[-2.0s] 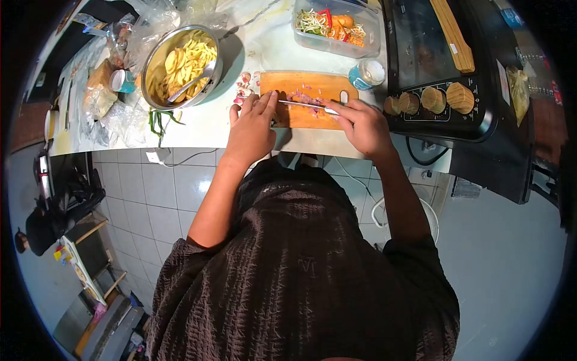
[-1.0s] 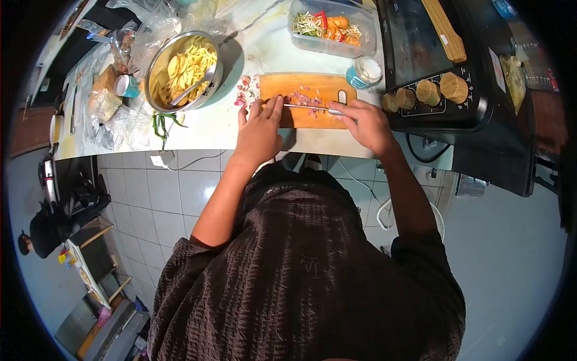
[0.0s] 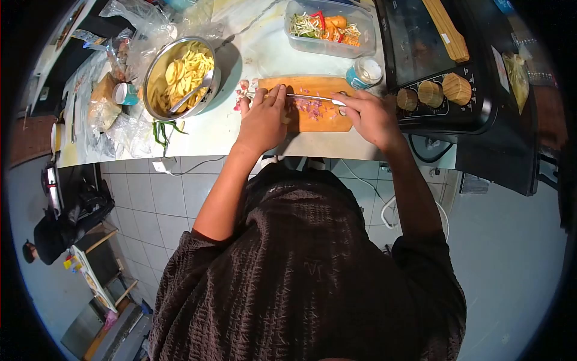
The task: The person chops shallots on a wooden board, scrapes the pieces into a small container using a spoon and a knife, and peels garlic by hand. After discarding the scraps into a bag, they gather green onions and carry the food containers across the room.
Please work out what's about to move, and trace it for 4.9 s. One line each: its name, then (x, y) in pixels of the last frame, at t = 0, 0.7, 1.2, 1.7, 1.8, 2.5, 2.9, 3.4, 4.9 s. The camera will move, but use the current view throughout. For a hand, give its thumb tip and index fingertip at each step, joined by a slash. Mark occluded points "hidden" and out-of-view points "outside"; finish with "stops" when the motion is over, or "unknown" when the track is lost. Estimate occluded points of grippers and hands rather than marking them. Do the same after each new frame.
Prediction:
left hand: (279, 121)/(281, 86) (282, 108)/(283, 79) (282, 110)/(285, 81) (270, 111)/(284, 80) (270, 113)/(285, 81) (277, 110)/(288, 85) (285, 106)/(289, 83) (273, 109)/(290, 80) (284, 99)/(291, 73)
right hand: (345, 108)/(333, 92) (348, 106)/(339, 91) (346, 112)/(338, 99) (345, 115)/(338, 101) (346, 117)/(339, 103) (342, 123)/(337, 109) (349, 119)/(343, 105) (346, 120)/(341, 106) (347, 108)/(341, 94)

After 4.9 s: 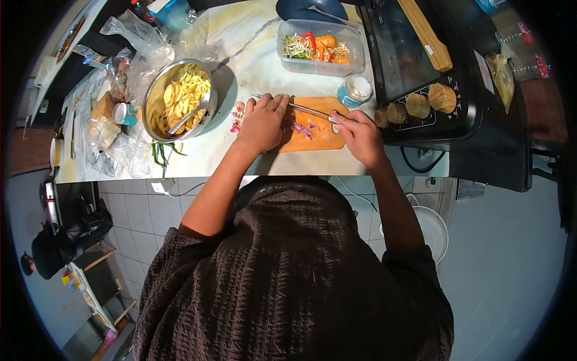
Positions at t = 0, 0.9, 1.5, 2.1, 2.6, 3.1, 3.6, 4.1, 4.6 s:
steel kitchen knife: (312, 111) (313, 124) (306, 128) (308, 124) (306, 130) (305, 131) (306, 136) (307, 129) (315, 128)
left hand: (279, 121)/(285, 95) (276, 130)/(286, 104) (268, 133)/(282, 107) (269, 131)/(281, 103) (263, 137)/(279, 107) (264, 136)/(280, 105) (264, 142)/(282, 110) (266, 141)/(282, 110) (281, 139)/(295, 107)
right hand: (339, 126)/(333, 113) (340, 142)/(336, 126) (331, 148)/(327, 133) (334, 140)/(329, 125) (331, 149)/(328, 133) (329, 150)/(326, 136) (330, 155)/(327, 141) (335, 147)/(331, 133) (344, 146)/(340, 131)

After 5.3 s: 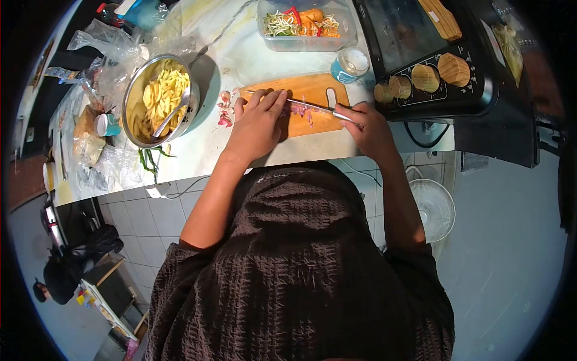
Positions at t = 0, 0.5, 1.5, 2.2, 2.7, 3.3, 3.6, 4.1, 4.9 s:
steel kitchen knife: (311, 106) (310, 101) (324, 95) (310, 96) (305, 98) (279, 91) (284, 93) (288, 95) (301, 96)
metal spoon: (173, 112) (173, 112) (173, 112) (173, 112) (173, 112) (179, 110) (178, 112) (178, 108) (200, 112)
left hand: (272, 122)/(283, 91) (269, 124)/(281, 86) (256, 111)/(262, 86) (259, 115)/(263, 103) (250, 104)/(242, 112) (166, 123)/(157, 118) (165, 128)/(161, 122) (163, 123)/(158, 117) (183, 135)/(184, 135)
right hand: (344, 123)/(338, 106) (346, 117)/(338, 100) (351, 127)/(351, 110) (333, 131)/(333, 114) (329, 134)/(329, 116) (307, 124)/(305, 103) (309, 126)/(309, 105) (313, 127)/(319, 108) (319, 136)/(324, 131)

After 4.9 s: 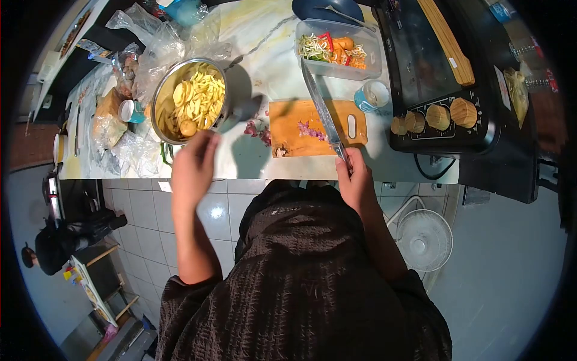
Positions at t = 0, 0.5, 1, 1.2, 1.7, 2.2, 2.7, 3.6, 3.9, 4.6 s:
steel kitchen knife: (326, 119) (326, 124) (325, 125) (323, 125) (326, 135) (328, 144) (329, 141) (333, 134) (336, 140) (350, 154)
metal spoon: (233, 118) (301, 151) (295, 150) (300, 152) (294, 142) (294, 137) (292, 142) (282, 135) (312, 140) (318, 141)
left hand: (216, 137)/(215, 137) (286, 157)/(276, 156) (282, 156)/(276, 157) (284, 158)/(278, 158) (279, 149)/(277, 150) (281, 146)/(278, 147) (281, 150)/(275, 149) (270, 148)/(268, 149) (294, 143)/(286, 144) (304, 147)/(296, 147)
right hand: (338, 158)/(343, 154) (339, 162)/(344, 157) (336, 160)/(342, 157) (334, 160)/(340, 156) (335, 170)/(341, 167) (337, 178)/(342, 176) (339, 178)/(344, 176) (345, 168)/(351, 161) (355, 165)/(360, 156) (368, 181)/(376, 174)

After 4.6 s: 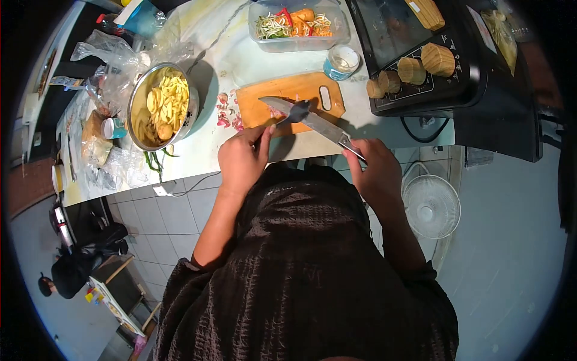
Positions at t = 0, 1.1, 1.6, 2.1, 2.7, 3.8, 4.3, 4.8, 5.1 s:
steel kitchen knife: (322, 126) (329, 136) (335, 137) (348, 131) (317, 127) (320, 132) (322, 123) (362, 128) (366, 128)
metal spoon: (287, 119) (275, 112) (281, 117) (267, 101) (258, 101) (267, 108) (259, 110) (307, 85) (327, 87)
left hand: (271, 127)/(264, 130) (258, 120)/(252, 126) (265, 126)/(257, 134) (253, 111)/(248, 115) (244, 111)/(242, 115) (254, 112)/(247, 115) (242, 120)/(239, 119) (289, 85)/(297, 76) (310, 80)/(321, 74)
right hand: (346, 152)/(354, 144) (364, 165)/(369, 155) (361, 165)/(368, 159) (369, 166)/(370, 157) (335, 162)/(337, 150) (342, 164)/(343, 153) (348, 156)/(345, 144) (379, 162)/(380, 149) (382, 169)/(384, 159)

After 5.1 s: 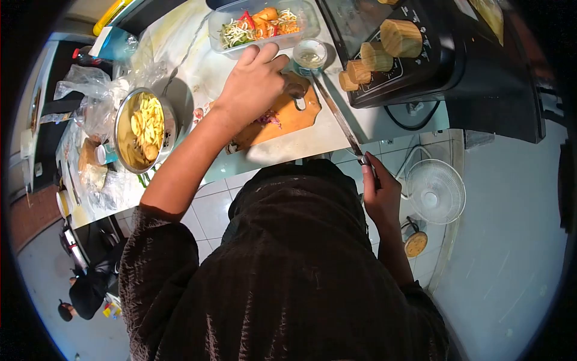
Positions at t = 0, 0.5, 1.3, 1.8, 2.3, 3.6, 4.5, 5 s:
steel kitchen knife: (343, 124) (347, 130) (347, 124) (350, 126) (351, 130) (298, 144) (292, 134) (284, 112)
metal spoon: (293, 88) (297, 92) (297, 79) (299, 72) (300, 78) (217, 123) (218, 132) (211, 123)
left hand: (273, 84)/(285, 75) (272, 92)/(282, 81) (281, 72)/(297, 74) (287, 70)/(300, 72) (285, 71)/(299, 72) (200, 131)/(203, 122) (207, 140)/(205, 134) (202, 132)/(200, 126)
right hand: (365, 166)/(367, 154) (366, 168)/(368, 156) (365, 166)/(368, 154) (363, 169)/(367, 158) (362, 171)/(366, 161) (330, 169)/(326, 156) (321, 161)/(318, 149) (318, 136)/(315, 123)

